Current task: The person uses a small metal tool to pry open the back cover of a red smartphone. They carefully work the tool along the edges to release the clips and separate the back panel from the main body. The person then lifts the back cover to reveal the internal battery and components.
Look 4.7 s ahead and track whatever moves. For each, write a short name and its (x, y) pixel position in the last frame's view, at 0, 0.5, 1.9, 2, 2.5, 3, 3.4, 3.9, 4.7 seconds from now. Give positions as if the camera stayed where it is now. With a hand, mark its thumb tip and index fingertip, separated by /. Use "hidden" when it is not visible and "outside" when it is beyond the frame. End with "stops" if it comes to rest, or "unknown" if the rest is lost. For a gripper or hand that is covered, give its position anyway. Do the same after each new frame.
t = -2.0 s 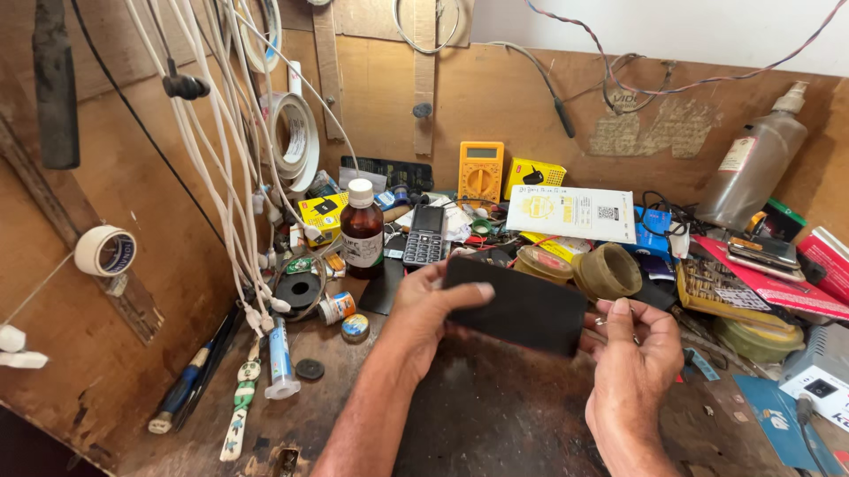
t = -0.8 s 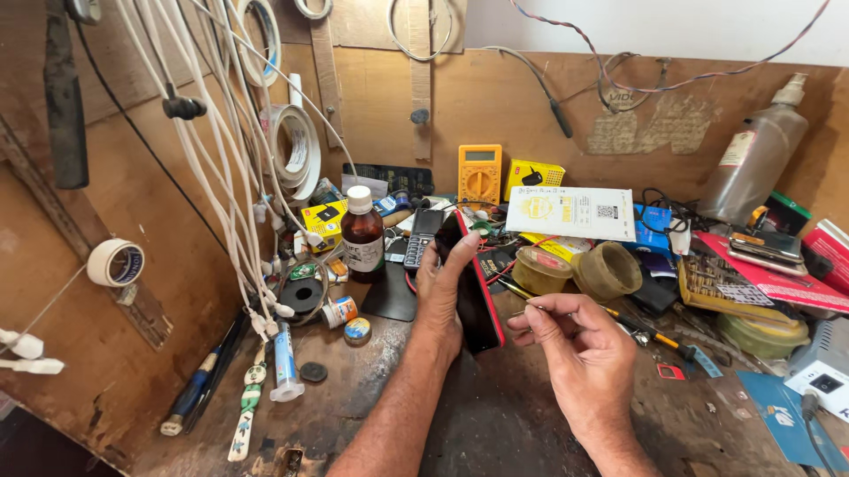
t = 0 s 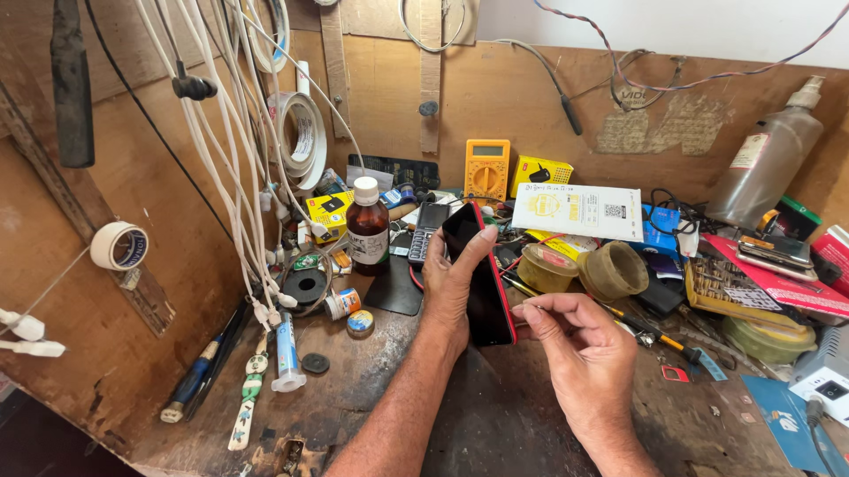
left hand: (489, 234)/(474, 223) (492, 233)/(475, 222) (503, 243)/(477, 231) (502, 244)/(476, 232) (503, 245)/(476, 234) (503, 245)/(472, 233) (512, 251)/(476, 240) (512, 250)/(476, 242) (510, 251)/(483, 244)
right hand: (533, 312)/(531, 306) (531, 310)/(532, 304) (540, 302)/(542, 289) (539, 302)/(539, 292) (540, 301)/(542, 291) (531, 305)/(537, 298) (536, 305)/(539, 301) (535, 304)/(538, 299) (532, 309)/(535, 306)

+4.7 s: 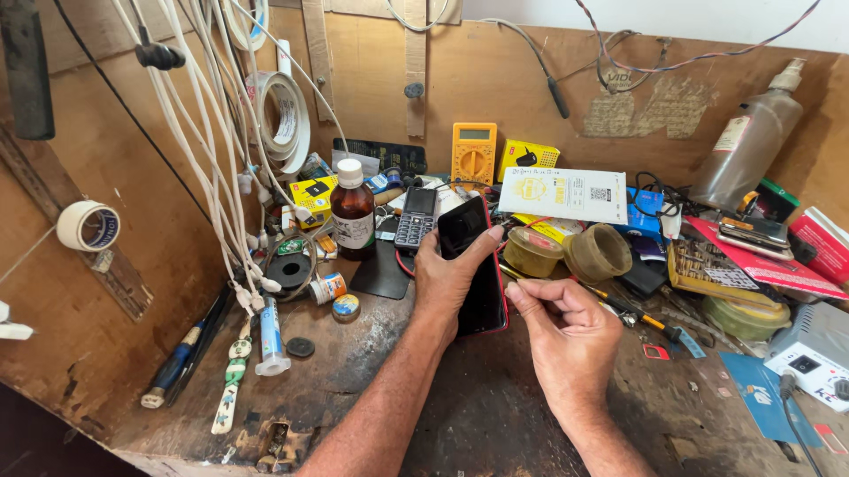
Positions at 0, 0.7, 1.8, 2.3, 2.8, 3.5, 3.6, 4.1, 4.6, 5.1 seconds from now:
red smartphone: (472, 266) (461, 277) (461, 278) (449, 278) stops
small metal ejector pin: (509, 288) (541, 289) hidden hidden hidden hidden hidden hidden hidden hidden
left hand: (496, 233)/(470, 228) (495, 251)/(428, 237) (497, 259)/(427, 234) (479, 253)/(413, 229) (480, 250)/(408, 230) (477, 251)/(415, 231) (478, 250)/(413, 231) stops
right hand: (517, 291)/(521, 289) (546, 295)/(555, 291) (498, 329)/(511, 334) (527, 320)/(533, 320) (492, 317)/(498, 323) (507, 314)/(514, 320) (511, 317)/(517, 321) (492, 298)/(502, 313) stops

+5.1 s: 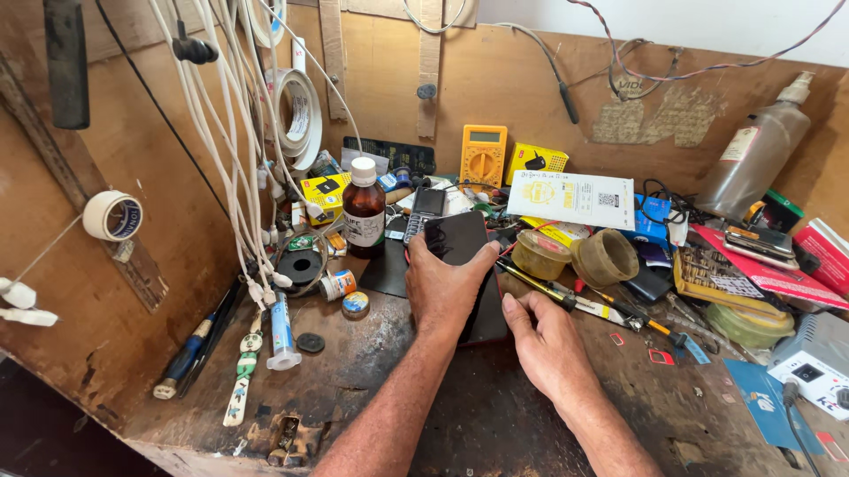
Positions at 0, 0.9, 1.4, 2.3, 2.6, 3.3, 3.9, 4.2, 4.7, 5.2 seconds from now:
red smartphone: (466, 278) (478, 296) (474, 303) stops
left hand: (496, 247)/(424, 236) (495, 287)/(445, 240) (516, 261)/(511, 260) (531, 261)/(547, 278) (538, 276)/(539, 239) (537, 280)/(530, 234) (534, 281)/(517, 251) stops
right hand: (507, 300)/(510, 321) (523, 291)/(521, 317) (539, 285)/(531, 323) (551, 284)/(535, 314) (557, 280)/(543, 314) (549, 286)/(534, 318) (549, 283)/(536, 319) (552, 285)/(537, 311) (553, 286)/(554, 319) (553, 284)/(541, 313)

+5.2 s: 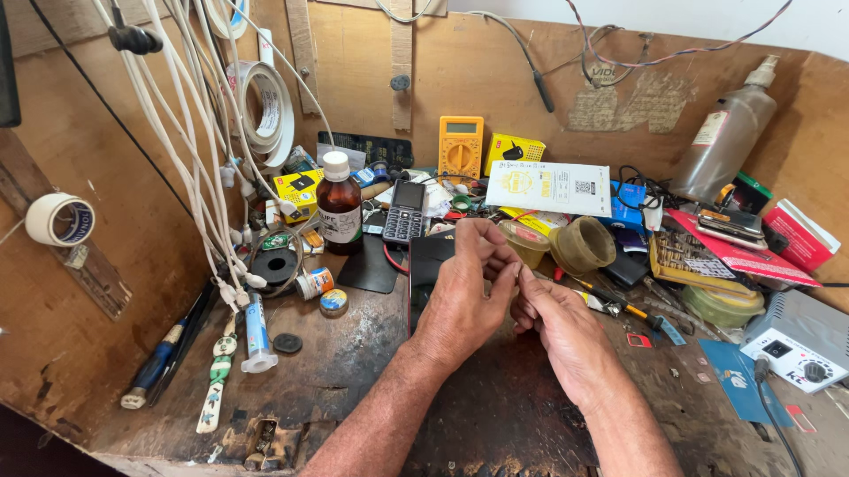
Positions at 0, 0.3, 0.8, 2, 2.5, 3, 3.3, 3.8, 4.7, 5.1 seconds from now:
small metal ejector pin: (520, 266) (520, 267) (521, 264) (506, 278) (503, 278) (503, 278) (500, 281) (496, 281) (504, 271) (507, 271)
left hand: (512, 269)/(496, 238) (509, 262)/(490, 230) (510, 258)/(516, 259) (498, 274)/(487, 264) (497, 273)/(483, 268) (496, 273)/(481, 265) (494, 276)/(479, 269) (489, 277)/(481, 272) (495, 267)/(492, 241) (498, 269)/(483, 227)
right hand: (529, 274)/(519, 304) (530, 271)/(510, 297) (533, 266)/(514, 294) (507, 284)/(528, 299) (502, 285)/(531, 300) (503, 284)/(530, 301) (501, 287)/(528, 302) (496, 285)/(527, 298) (510, 274)/(514, 304) (511, 272)/(518, 308)

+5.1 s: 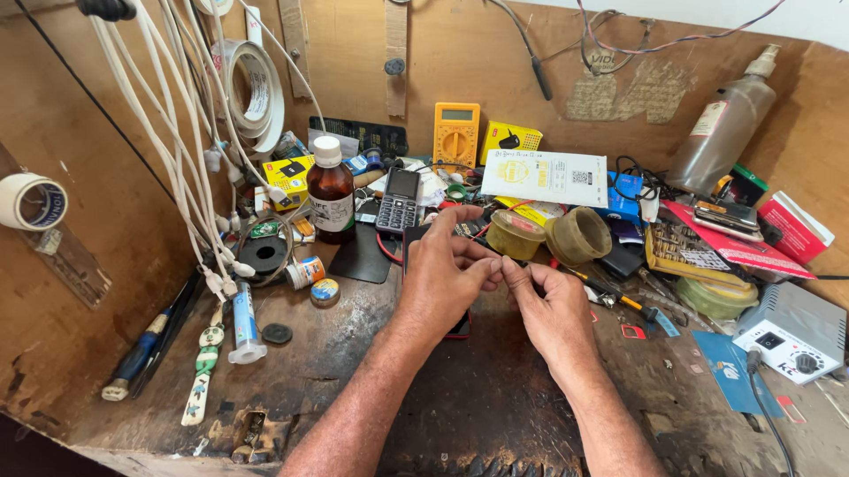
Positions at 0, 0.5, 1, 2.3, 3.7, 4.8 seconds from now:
red smartphone: (436, 282) (436, 282) (437, 278) (432, 261) (436, 255) (429, 257)
left hand: (493, 258)/(479, 215) (483, 249)/(465, 210) (472, 266)/(425, 231) (466, 260)/(383, 206) (463, 244)/(378, 204) (457, 251)/(375, 206)
right hand: (507, 261)/(512, 299) (507, 264)/(513, 305) (528, 268)/(520, 268) (476, 308)/(488, 313) (475, 277)/(479, 303) (479, 296)/(481, 300)

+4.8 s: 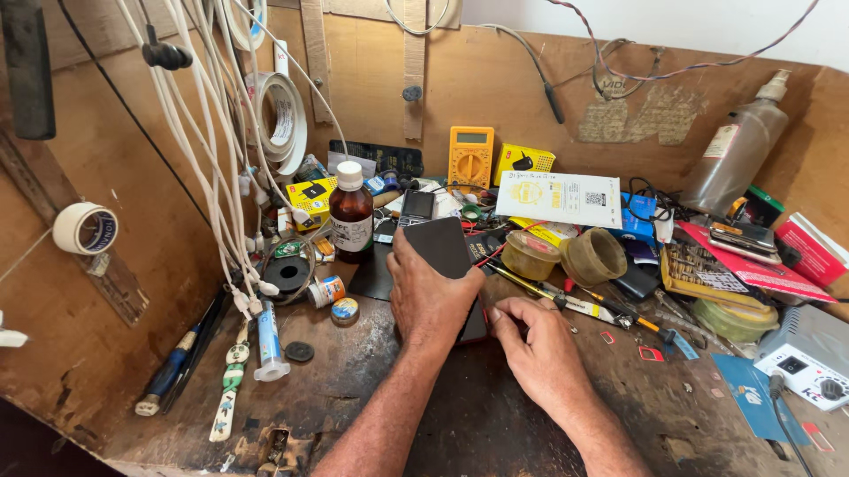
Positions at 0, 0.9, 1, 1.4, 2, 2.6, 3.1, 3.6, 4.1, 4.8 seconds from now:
red SIM card tray: hidden hidden hidden hidden hidden hidden hidden (503, 320) (528, 320) (522, 324)
left hand: (474, 272)/(395, 228) (496, 283)/(429, 209) (498, 281)/(429, 208) (494, 283)/(424, 209) (488, 272)/(413, 214) (491, 275)/(412, 223) (489, 272)/(411, 224) (474, 270)/(398, 223) (484, 267)/(404, 230) (480, 247)/(465, 235)
right hand: (496, 316)/(498, 320) (487, 338)/(503, 335) (487, 340)/(503, 337) (489, 339)/(504, 338) (493, 321)/(496, 340) (499, 320)/(503, 334) (499, 315)/(501, 332) (519, 312)/(525, 334) (546, 309)/(555, 320) (553, 301)/(549, 302)

